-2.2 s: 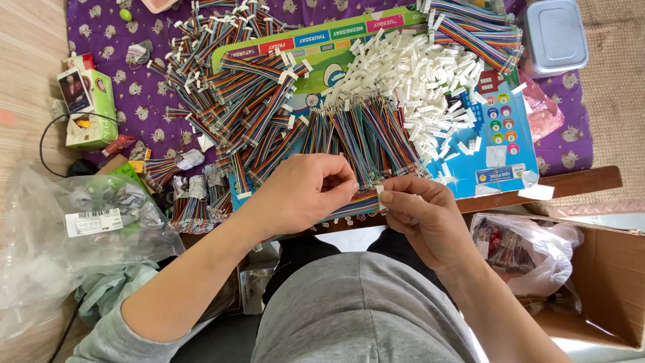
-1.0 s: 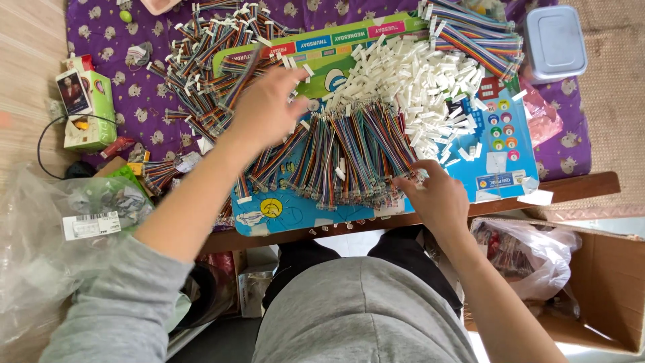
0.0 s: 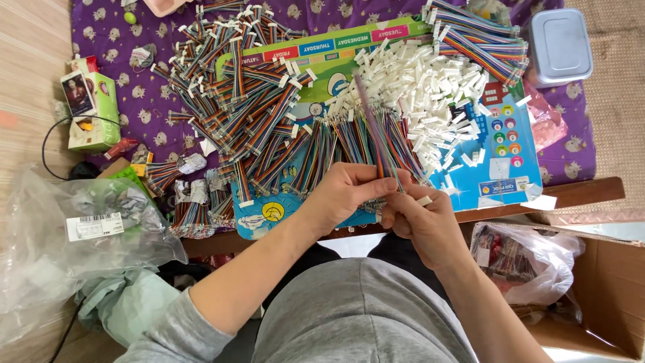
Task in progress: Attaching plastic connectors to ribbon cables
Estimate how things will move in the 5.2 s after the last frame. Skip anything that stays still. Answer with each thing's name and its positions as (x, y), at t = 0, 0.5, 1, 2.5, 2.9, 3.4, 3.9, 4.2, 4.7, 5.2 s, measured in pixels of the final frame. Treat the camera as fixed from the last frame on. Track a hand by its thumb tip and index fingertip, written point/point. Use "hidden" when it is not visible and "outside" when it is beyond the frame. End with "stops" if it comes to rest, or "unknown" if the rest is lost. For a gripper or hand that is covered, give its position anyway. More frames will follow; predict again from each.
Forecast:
rainbow ribbon cable: (376, 136) (358, 168) (355, 223) (339, 235) (338, 223) (337, 241) (315, 238) (310, 236) (313, 235) (307, 233)
white plastic connector: hidden hidden hidden hidden hidden (378, 197) (375, 214) (384, 217) (385, 217) (377, 216)
handful of white plastic connectors: (423, 202) (408, 226) (431, 173) (418, 185) (403, 194) (406, 210) (410, 228) (418, 227) (422, 221) (415, 211)
left hand: (402, 183)/(407, 180) (347, 108)/(359, 108) (390, 190)/(382, 200) (380, 196)/(379, 201) (375, 187)/(376, 195) (377, 222)/(382, 222) (368, 220)/(368, 223) (369, 225)/(368, 228) (370, 223)/(371, 227) (362, 222)/(365, 228)
right hand: (387, 194)/(383, 203) (366, 224)/(384, 250) (390, 156)/(382, 169) (374, 163)/(366, 182) (408, 149)/(367, 164) (384, 182)/(373, 170) (378, 211)/(368, 197) (388, 214)/(376, 193) (389, 217)/(377, 197) (380, 217)/(373, 205)

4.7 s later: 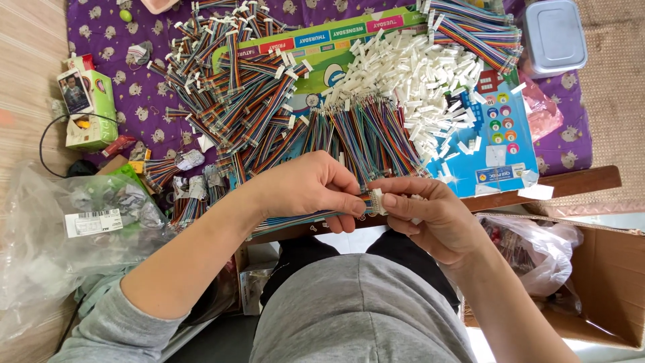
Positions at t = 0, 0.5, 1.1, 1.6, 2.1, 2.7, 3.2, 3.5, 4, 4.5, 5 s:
rainbow ribbon cable: (305, 218) (301, 216) (302, 221) (344, 202) (312, 132) (255, 80) stops
rainbow ribbon cable: hidden hidden hidden hidden hidden (357, 158) (369, 146) (374, 139) (384, 154) (359, 142) (359, 158)
white plastic connector: (378, 201) (370, 200) (364, 204) (363, 200) (329, 131) (277, 52) stops
handful of white plastic connectors: (416, 209) (409, 199) (402, 202) (399, 201) hidden hidden hidden (404, 210) (419, 226) hidden hidden
left hand: (364, 211)/(366, 215) (356, 210)/(359, 216) (355, 213)/(357, 222) (351, 206)/(351, 226) (307, 145)/(305, 160) (360, 198)/(353, 172) (379, 172)/(387, 178) (375, 175)/(381, 173) (409, 199)/(408, 204) (393, 173)/(399, 176) (337, 92)/(353, 98)
right hand: (384, 205)/(372, 186) (375, 206)/(368, 194) (364, 207)/(363, 199) (360, 201)/(359, 195) (396, 162)/(397, 169) (370, 183)/(377, 188) (391, 181)/(389, 185) (383, 185)/(377, 195) (402, 203)/(400, 215) (384, 208)/(386, 228) (383, 218)/(387, 237)

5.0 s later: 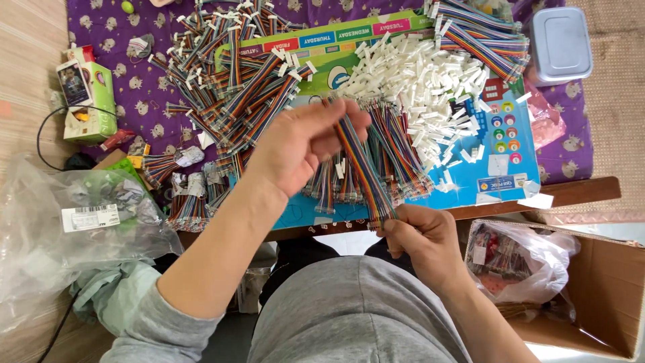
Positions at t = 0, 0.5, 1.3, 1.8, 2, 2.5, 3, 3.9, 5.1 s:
rainbow ribbon cable: (361, 164) (362, 220) (350, 224) (346, 217) (351, 219) (340, 213) (327, 210) (321, 214) (320, 226)
white plastic connector: hidden hidden hidden hidden hidden hidden (395, 188) (357, 200) (365, 213)
handful of white plastic connectors: hidden hidden hidden hidden hidden hidden (400, 206) (384, 229) hidden
left hand: (341, 98)/(357, 105) (401, 192)/(396, 197) (390, 189)/(390, 190) (384, 188)/(386, 185) (384, 188)/(386, 188) (382, 186)/(382, 188) (363, 194)/(365, 201) (353, 218)/(358, 219) (350, 225)/(352, 226)
right hand: (383, 226)/(387, 245) (401, 157)/(394, 174) (395, 158)/(378, 167) (405, 161)/(384, 176) (401, 159)/(391, 175) (398, 163)/(384, 177) (393, 197)/(381, 177) (362, 213)/(352, 208) (361, 220)/(352, 204)

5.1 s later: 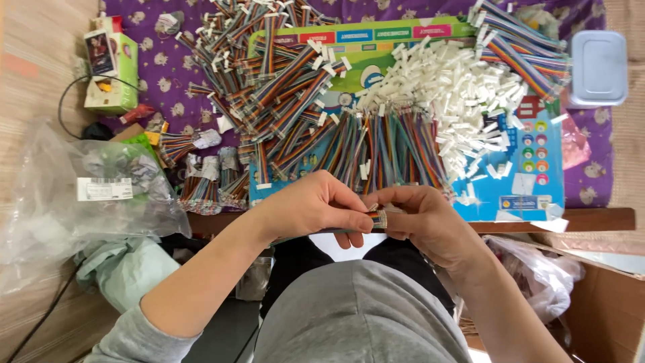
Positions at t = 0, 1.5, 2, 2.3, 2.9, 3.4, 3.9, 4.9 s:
rainbow ribbon cable: (338, 226) (333, 228) (329, 231) (331, 230) (330, 235) (329, 243) (326, 241) (359, 211)
white plastic connector: (384, 218) (404, 224) (400, 227) (403, 226) (398, 230) (396, 238) (384, 228) (388, 211)
handful of white plastic connectors: hidden (432, 240) (432, 243) (431, 229) (426, 225) (427, 231) (411, 226) (410, 216)
left hand: (371, 229)/(372, 230) (382, 233)/(380, 237) (379, 233)/(377, 233) (380, 233)/(380, 233) (379, 236)/(379, 237) (378, 245)/(380, 247) (371, 234)/(370, 245) (369, 212)/(358, 226)
right hand: (379, 224)/(371, 207) (406, 222)/(396, 208) (403, 223)/(393, 210) (402, 223)/(394, 212) (397, 229)/(392, 215) (396, 237)/(390, 224) (381, 226)/(379, 216) (383, 212)/(379, 205)

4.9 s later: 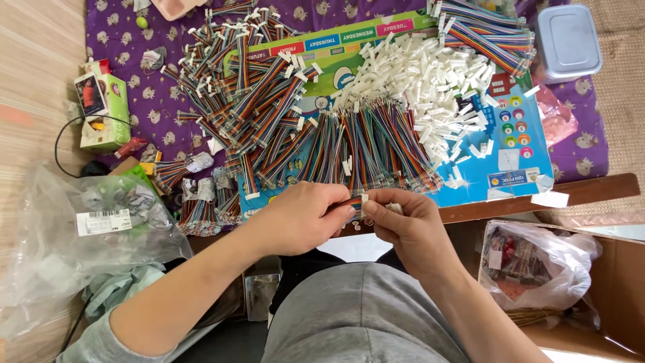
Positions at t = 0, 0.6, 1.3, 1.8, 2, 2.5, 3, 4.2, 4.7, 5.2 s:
rainbow ribbon cable: (335, 207) (302, 200) (307, 197) (304, 202) (274, 109) stops
rainbow ribbon cable: hidden hidden hidden hidden hidden (340, 162) (369, 136) (339, 177) (339, 225) (340, 237)
white plastic connector: (365, 203) (369, 196) (373, 194) (368, 197) (302, 95) (296, 76) stops
left hand: (349, 208)/(341, 223) (356, 201)/(346, 205) (358, 199)/(349, 210) (358, 204)/(348, 209) (300, 104)/(298, 110) (347, 219)/(336, 189) (377, 188)/(388, 190) (335, 131)/(347, 132) (370, 198)/(369, 202) (373, 201)/(370, 206)
right hand: (367, 207)/(363, 201) (374, 199)/(372, 196) (373, 196)/(372, 191) (373, 200)/(369, 198) (393, 173)/(396, 177) (351, 187)/(360, 192) (378, 192)/(377, 196) (360, 232)/(353, 234) (380, 169)/(369, 178) (364, 171)/(355, 182)

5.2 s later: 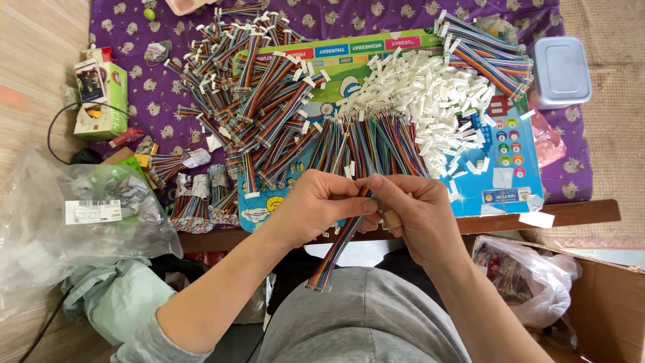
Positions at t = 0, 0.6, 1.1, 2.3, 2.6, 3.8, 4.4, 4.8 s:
rainbow ribbon cable: (341, 240) (325, 217) (322, 230) (311, 228) (313, 229) (312, 225) stops
white plastic connector: hidden (390, 193) (368, 201) (374, 214) (377, 212) (378, 218) stops
handful of white plastic connectors: hidden (396, 203) (396, 221) (404, 227) (408, 230) hidden hidden hidden
left hand: (375, 207)/(372, 212) (357, 187)/(363, 193) (360, 215)/(364, 220) (360, 224)/(359, 228) (363, 227)/(362, 230) (362, 226)/(363, 230) (368, 230)/(368, 233) (365, 226)/(367, 232)
right hand: (369, 177)/(359, 187) (397, 178)/(378, 160) (375, 210)/(368, 198) (384, 216)/(375, 210) (386, 218)/(376, 210) (387, 225)/(381, 211) stops

